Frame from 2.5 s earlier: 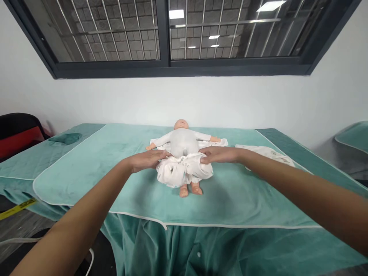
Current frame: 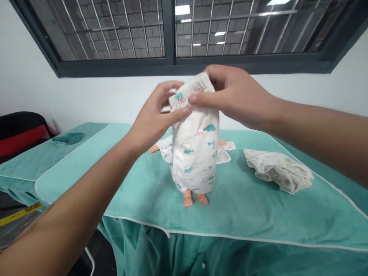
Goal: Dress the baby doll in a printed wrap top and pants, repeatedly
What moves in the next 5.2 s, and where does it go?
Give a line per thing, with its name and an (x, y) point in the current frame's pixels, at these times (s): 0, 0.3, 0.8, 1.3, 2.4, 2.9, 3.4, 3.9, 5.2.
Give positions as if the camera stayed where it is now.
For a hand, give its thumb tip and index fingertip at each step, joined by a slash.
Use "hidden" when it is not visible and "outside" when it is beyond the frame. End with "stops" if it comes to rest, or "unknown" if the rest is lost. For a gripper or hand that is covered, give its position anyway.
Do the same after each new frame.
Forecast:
white pants with teal print: (194, 142) (194, 157) (196, 167) (194, 174) (192, 176) (200, 177) (199, 175) (193, 178) (163, 183)
left hand: (191, 111)/(186, 90) (190, 125)/(185, 112) (188, 141)/(191, 138) (190, 142)/(179, 146) (174, 148)/(183, 136) (187, 163)/(186, 158) (191, 150)/(186, 150) (188, 123)/(198, 104) (158, 181)/(156, 178)
right hand: (190, 103)/(201, 96) (193, 127)/(201, 114) (195, 146)/(203, 125) (196, 144)/(203, 136) (200, 141)/(201, 147) (205, 138)/(208, 147) (206, 142)/(215, 148) (191, 141)/(190, 114) (186, 184)/(180, 175)

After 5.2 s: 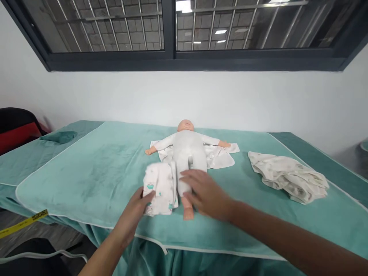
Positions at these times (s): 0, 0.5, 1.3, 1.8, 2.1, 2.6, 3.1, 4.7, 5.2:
white pants with teal print: (160, 188) (167, 194) (167, 194) (167, 194) (170, 185) (192, 155) (203, 163) outside hidden
baby doll: (189, 149) (188, 149) (138, 135) stops
white wrap top with teal print: (212, 155) (212, 155) (212, 155) (189, 155) (196, 156) (222, 157) (218, 157) outside hidden
left hand: (153, 190)/(152, 185) (185, 155)/(188, 157) (130, 137)/(137, 143) (162, 173)/(162, 161) (172, 165)/(175, 165) (188, 140)/(191, 130) (213, 140)/(207, 133) outside unknown
right hand: (186, 194)/(179, 184) (186, 130)/(192, 131) (144, 122)/(146, 123) (184, 143)/(188, 143) (189, 152)/(185, 152) (213, 153)/(218, 156) (214, 142)/(197, 142) (216, 181)/(214, 181) (250, 240)/(242, 234)

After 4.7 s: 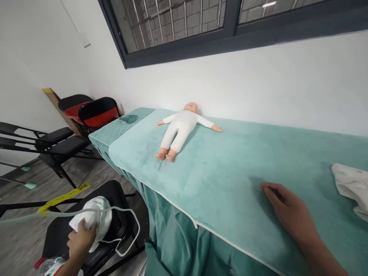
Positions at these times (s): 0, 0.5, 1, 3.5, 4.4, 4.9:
cream wrap top with beige print: (354, 186) (354, 186) outside (264, 190) (248, 199) (206, 205)
right hand: (268, 187)/(263, 186) (307, 271)/(295, 259) outside outside (232, 244)/(230, 242) (217, 173)/(195, 162)

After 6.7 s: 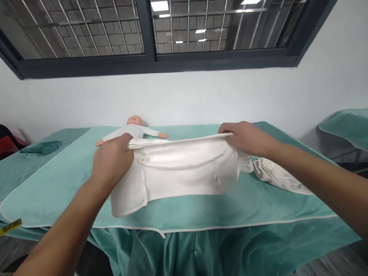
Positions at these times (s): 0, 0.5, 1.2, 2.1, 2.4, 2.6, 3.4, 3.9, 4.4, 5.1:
cream wrap top with beige print: (181, 169) (190, 177) (187, 163) (185, 156) stops
left hand: (124, 151)/(133, 147) (150, 157)/(154, 158) (179, 153)/(181, 152) (177, 144)/(173, 138) (176, 145)/(173, 141) (176, 145)/(173, 139) (175, 145)/(173, 141) (176, 154)/(172, 148) (174, 160)/(171, 153) (176, 155)/(174, 148)
right hand: (231, 138)/(222, 140) (225, 153)/(221, 152) (189, 151)/(187, 148) (194, 144)/(191, 138) (191, 146)/(186, 143) (187, 147)/(190, 142) (188, 145)/(188, 142) (187, 155)/(189, 148) (196, 144)/(202, 142) (185, 144)/(185, 143)

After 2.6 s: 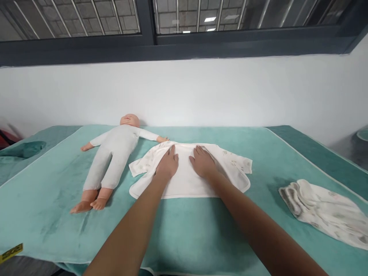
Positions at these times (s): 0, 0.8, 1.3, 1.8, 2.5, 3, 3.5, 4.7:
left hand: (177, 155)/(173, 146) (176, 155)/(173, 148) (176, 167)/(172, 158) (173, 177)/(170, 166) (176, 169)/(175, 158) (172, 153)/(169, 147) (173, 161)/(171, 154) (155, 203)/(162, 204)
right hand: (191, 158)/(194, 150) (192, 155)/(191, 149) (191, 169)/(193, 158) (202, 154)/(210, 151) (189, 154)/(189, 151) (190, 152)/(191, 144) (192, 171)/(192, 162) (233, 193)/(232, 201)

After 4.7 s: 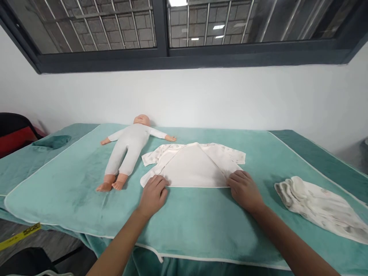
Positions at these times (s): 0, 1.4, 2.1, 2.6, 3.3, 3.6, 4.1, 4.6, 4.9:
left hand: (163, 188)/(169, 189) (152, 161)/(153, 157) (152, 161)/(153, 157) (152, 161)/(153, 157) (152, 162)/(153, 158) (152, 162)/(154, 158) (152, 162)/(154, 159) (152, 161)/(153, 157) (154, 160)/(153, 155)
right hand: (231, 184)/(230, 191) (219, 155)/(216, 151) (243, 154)/(248, 148) (220, 157)/(220, 153) (252, 150)/(252, 151) (242, 154)/(246, 150) (243, 157)/(250, 146) (240, 156)/(239, 147) (227, 157)/(227, 152)

